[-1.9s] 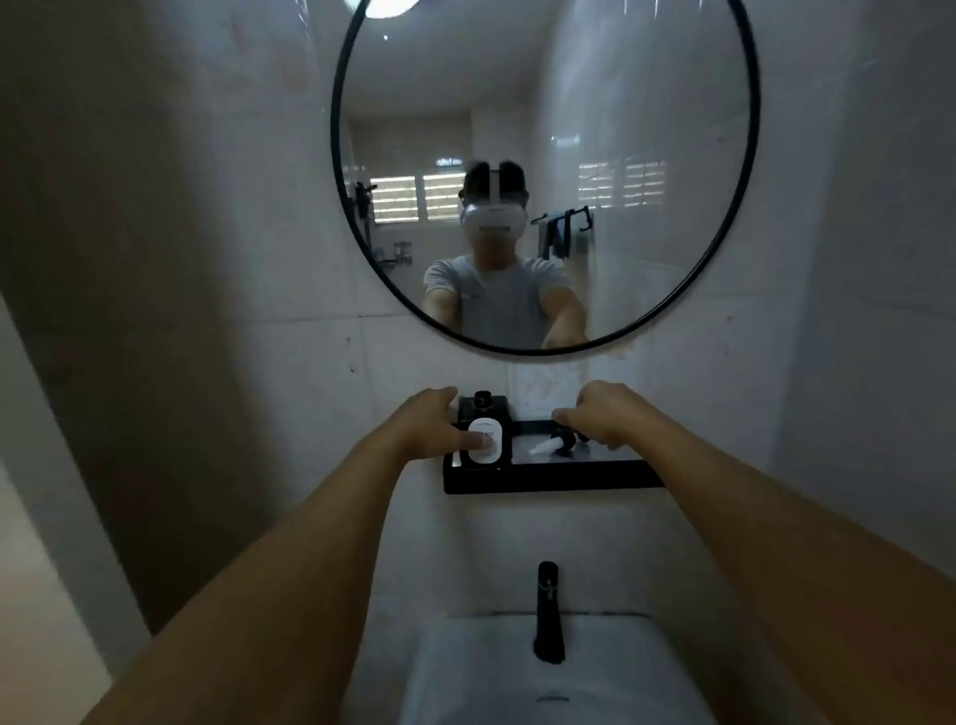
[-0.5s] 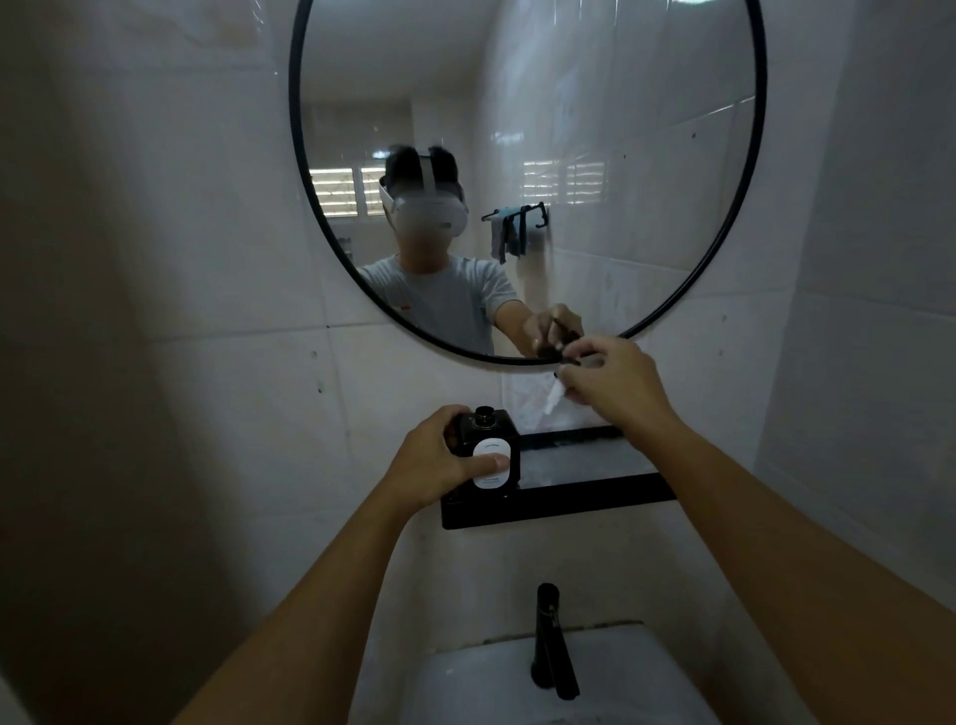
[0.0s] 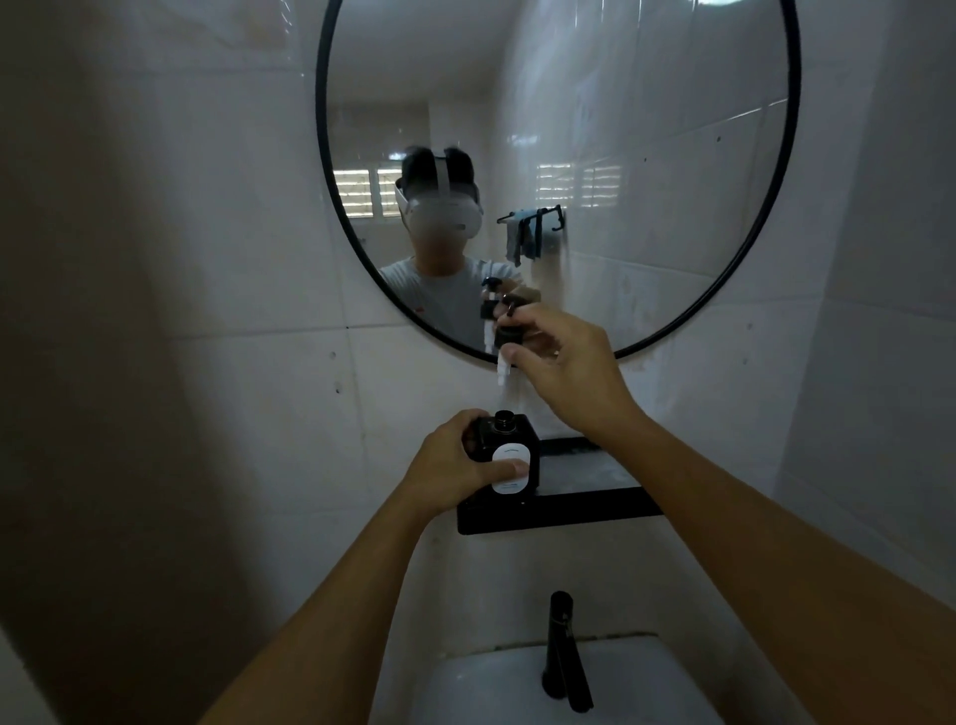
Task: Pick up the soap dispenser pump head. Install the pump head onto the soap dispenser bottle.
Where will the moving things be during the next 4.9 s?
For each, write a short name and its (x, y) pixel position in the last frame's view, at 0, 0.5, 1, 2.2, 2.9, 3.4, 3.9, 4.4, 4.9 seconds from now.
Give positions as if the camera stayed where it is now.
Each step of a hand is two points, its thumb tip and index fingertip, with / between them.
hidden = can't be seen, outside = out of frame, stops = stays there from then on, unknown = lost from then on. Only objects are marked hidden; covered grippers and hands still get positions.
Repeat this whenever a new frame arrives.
black soap pump head: (509, 324) (511, 351) (503, 382) (507, 393) stops
right hand: (506, 349)/(501, 321) (510, 378)/(504, 352) (499, 408)/(523, 370) (491, 416)/(512, 374) (491, 424)/(511, 371) (496, 421)/(496, 414) (503, 415)/(489, 405) (503, 412)/(490, 405) (487, 420)/(502, 414)

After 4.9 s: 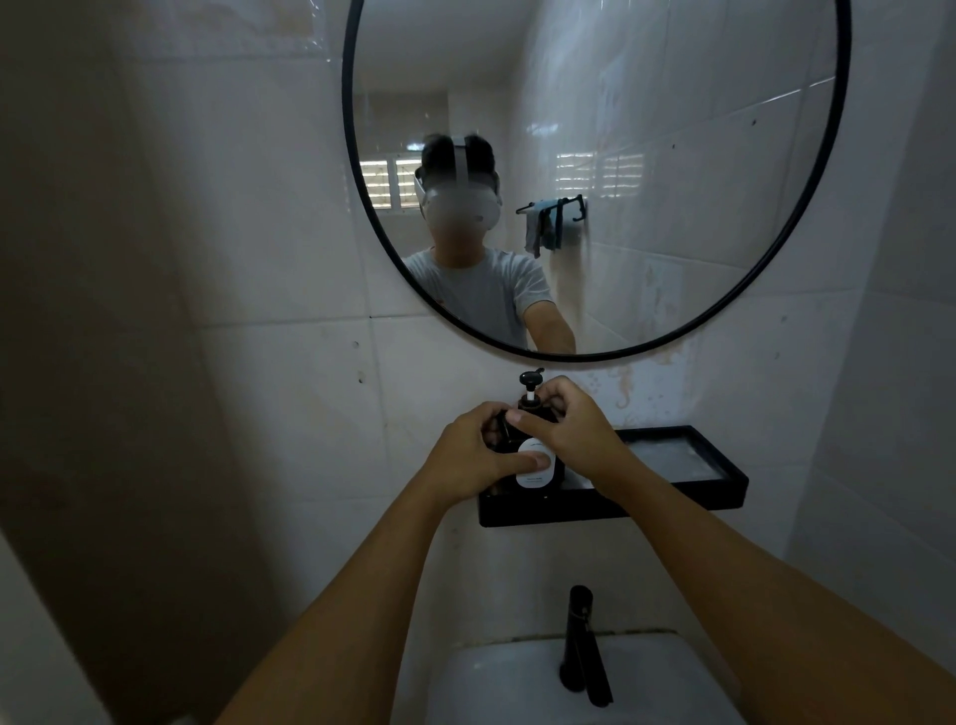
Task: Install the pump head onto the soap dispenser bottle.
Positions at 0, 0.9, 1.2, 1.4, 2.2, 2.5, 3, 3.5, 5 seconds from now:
right hand: (510, 412)/(525, 406) (525, 405)/(513, 394) (524, 407)/(514, 404) (513, 413)/(527, 407) (527, 404)/(514, 398) (514, 411)/(527, 404) (518, 409)/(521, 407) (520, 407)/(518, 410) (553, 461)/(547, 404)

